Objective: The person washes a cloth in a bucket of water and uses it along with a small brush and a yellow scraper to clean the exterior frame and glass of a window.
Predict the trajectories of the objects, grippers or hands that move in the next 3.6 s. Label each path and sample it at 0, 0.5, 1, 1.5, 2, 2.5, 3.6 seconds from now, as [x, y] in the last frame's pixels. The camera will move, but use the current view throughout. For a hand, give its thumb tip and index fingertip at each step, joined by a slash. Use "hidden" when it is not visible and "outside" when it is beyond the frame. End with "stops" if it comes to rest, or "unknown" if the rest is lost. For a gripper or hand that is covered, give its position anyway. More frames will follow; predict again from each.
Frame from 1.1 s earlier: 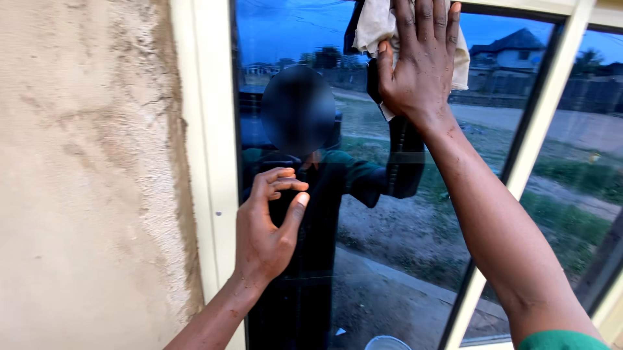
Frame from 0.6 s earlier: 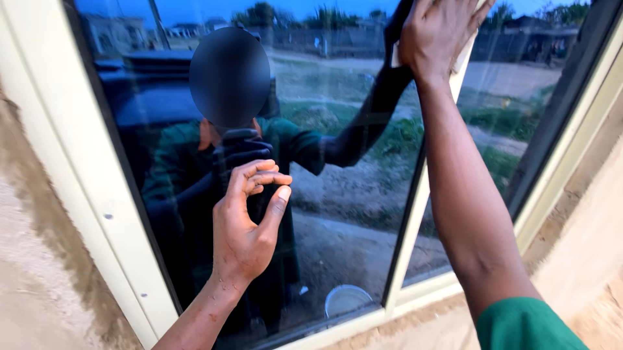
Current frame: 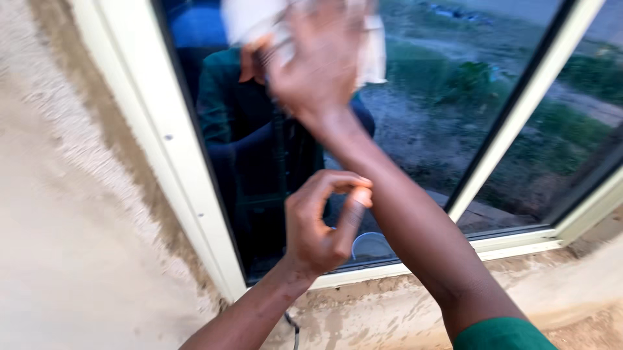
light grey cloth: [302, 34] [420, 100] [234, 179] [239, 199] [371, 217] [247, 250] [335, 305]
left hand: [362, 188]/[359, 178] [200, 309]/[203, 302] [225, 274]/[221, 257] [246, 292]/[240, 272] [190, 346]/[183, 327] [210, 328]/[202, 309] [331, 310]/[329, 291]
right hand: [273, 48]/[291, 10] [407, 50]/[453, 30] [228, 202]/[224, 177] [234, 227]/[236, 197] [366, 217]/[384, 225] [257, 242]/[250, 238] [362, 282]/[345, 282]

